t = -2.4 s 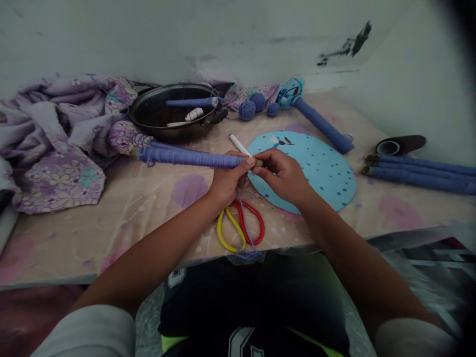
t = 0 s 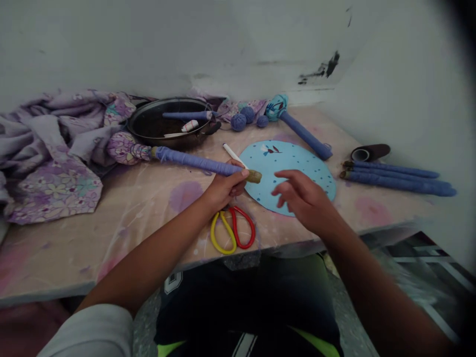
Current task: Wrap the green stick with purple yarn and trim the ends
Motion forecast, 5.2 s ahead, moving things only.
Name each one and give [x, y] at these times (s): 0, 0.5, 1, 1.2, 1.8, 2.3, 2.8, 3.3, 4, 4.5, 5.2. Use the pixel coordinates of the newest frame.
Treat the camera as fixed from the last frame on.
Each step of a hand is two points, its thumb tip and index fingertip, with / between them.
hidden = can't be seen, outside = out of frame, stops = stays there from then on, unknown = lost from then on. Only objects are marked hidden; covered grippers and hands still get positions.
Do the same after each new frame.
green stick wrapped in purple yarn: [205, 165] [216, 160] [216, 160] [215, 159] [214, 159] [213, 161] [209, 160] [213, 160] [214, 153] [222, 151] [217, 153]
left hand: [250, 173]/[242, 171] [247, 166]/[241, 174] [249, 167]/[242, 174] [251, 169]/[245, 175] [251, 168]/[244, 175] [251, 170]/[245, 177] [251, 170]/[248, 176] [251, 172]/[248, 178] [252, 170]/[245, 176] [251, 167]/[250, 172] [252, 168]/[250, 178]
right hand: [278, 185]/[272, 179] [248, 181]/[248, 174] [250, 180]/[250, 177] [258, 168]/[252, 171] [251, 176]/[255, 173] [248, 182]/[252, 174] [251, 181]/[256, 173] [258, 173]/[259, 170] [260, 173]/[259, 169] [248, 180]/[258, 175] [259, 169]/[254, 179]

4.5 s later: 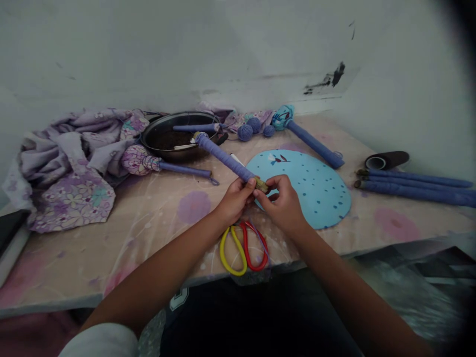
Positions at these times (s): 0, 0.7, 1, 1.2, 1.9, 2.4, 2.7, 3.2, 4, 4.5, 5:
green stick wrapped in purple yarn: [229, 162] [225, 164] [227, 163] [227, 163] [220, 171] [213, 176] [214, 177] [221, 170] [218, 171] [224, 169] [220, 167]
left hand: [259, 178]/[258, 183] [260, 179]/[258, 188] [258, 175]/[254, 187] [258, 176]/[254, 187] [261, 181]/[259, 185] [263, 187]/[255, 181] [262, 187]/[253, 180] [263, 180]/[258, 191] [265, 182]/[259, 191] [263, 181]/[258, 192] [267, 185]/[259, 191]
right hand: [256, 191]/[267, 185] [267, 179]/[262, 189] [256, 194]/[263, 185] [267, 183]/[260, 188] [262, 190]/[266, 185] [263, 190]/[265, 185] [266, 189]/[267, 185] [262, 188]/[266, 183] [269, 183]/[264, 184] [266, 188]/[267, 181] [267, 191]/[268, 188]

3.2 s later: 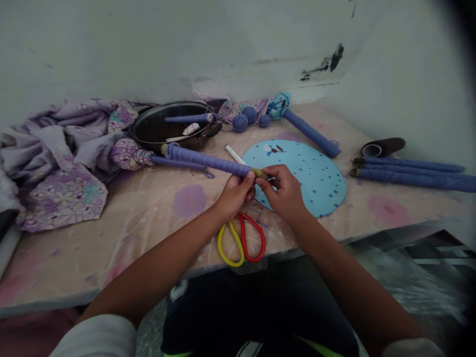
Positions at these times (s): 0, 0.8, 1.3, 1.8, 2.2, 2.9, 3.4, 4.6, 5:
green stick wrapped in purple yarn: [213, 163] [211, 163] [216, 161] [213, 159] [217, 163] [216, 158] [218, 163] [231, 156] [228, 157]
right hand: [256, 180]/[261, 174] [263, 174]/[258, 175] [260, 179]/[262, 172] [262, 183]/[262, 179] [259, 180]/[261, 175] [256, 184]/[257, 183] [260, 184]/[262, 184] [257, 185]/[260, 180] [262, 182]/[263, 175]

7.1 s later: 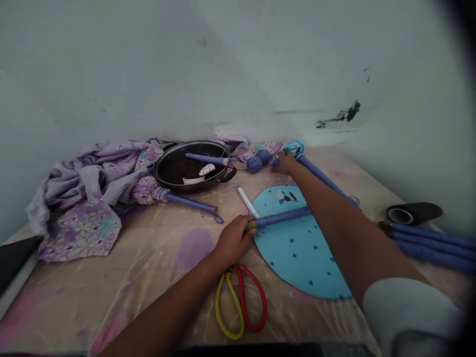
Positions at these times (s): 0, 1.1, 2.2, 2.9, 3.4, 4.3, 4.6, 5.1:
green stick wrapped in purple yarn: [283, 217] [294, 230] [299, 243] [302, 245] [298, 243] [337, 335] [335, 284] [331, 220]
small purple yarn ball: [275, 161] [274, 240] [276, 242] [270, 247] [275, 247] [279, 242] [274, 239] [265, 271]
left hand: [255, 231]/[257, 220] [254, 232]/[259, 219] [257, 231]/[261, 228] [257, 234]/[265, 233] [263, 242]/[266, 229] [267, 260]/[263, 261] [267, 246]/[261, 248] [252, 224]/[254, 232]
right hand: [272, 170]/[278, 155] [276, 242]/[269, 225] [279, 244]/[273, 229] [271, 248]/[266, 234] [275, 245]/[270, 233] [276, 240]/[272, 232] [262, 255]/[262, 234] [267, 289]/[271, 262]

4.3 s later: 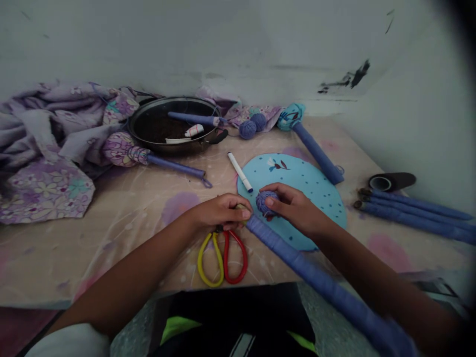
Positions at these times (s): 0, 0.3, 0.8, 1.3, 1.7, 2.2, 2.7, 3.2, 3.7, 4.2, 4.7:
green stick wrapped in purple yarn: [312, 274] [318, 233] [325, 175] [292, 282] [271, 229] [318, 164] [305, 258] [301, 206] [302, 274] [295, 203] [314, 199]
small purple yarn ball: [266, 202] [263, 195] [250, 227] [263, 194] [251, 215] [255, 206] [262, 195] [231, 224] [266, 204] [238, 201] [251, 204]
left hand: [254, 216]/[249, 220] [254, 206]/[248, 209] [241, 182]/[242, 192] [256, 222]/[244, 226] [256, 212]/[250, 210] [237, 178]/[240, 192] [253, 203]/[245, 211] [241, 184]/[239, 195] [242, 192]/[234, 201] [239, 183]/[238, 190] [236, 180]/[241, 192]
right hand: [264, 199]/[260, 193] [250, 209]/[251, 189] [252, 241]/[257, 218] [262, 186]/[262, 182] [248, 222]/[241, 208] [250, 208]/[254, 195] [255, 204]/[255, 193] [233, 231]/[228, 221] [263, 198]/[264, 198] [239, 212]/[234, 203] [249, 205]/[253, 196]

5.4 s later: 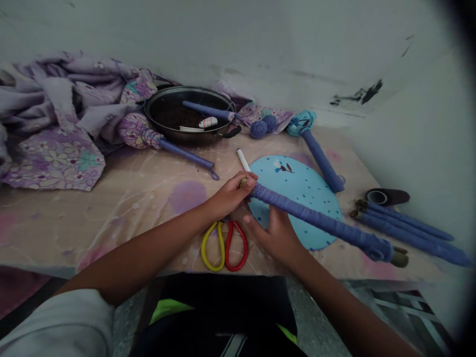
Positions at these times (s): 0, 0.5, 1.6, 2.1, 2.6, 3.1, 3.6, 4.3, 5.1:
green stick wrapped in purple yarn: [314, 218] [264, 194] hidden outside [311, 308] [298, 241] [279, 220] [271, 213] [255, 166]
small purple yarn ball: hidden hidden [264, 238] [229, 284] hidden hidden hidden hidden hidden
left hand: [256, 179]/[259, 185] [259, 186]/[260, 186] [271, 252]/[283, 231] [230, 274]/[235, 273] [223, 269]/[225, 271] [269, 210]/[256, 194] [256, 184]/[247, 181] [243, 180]/[244, 184] [219, 159]/[207, 168]
right hand: [245, 221]/[256, 193] [255, 195]/[254, 184] unknown

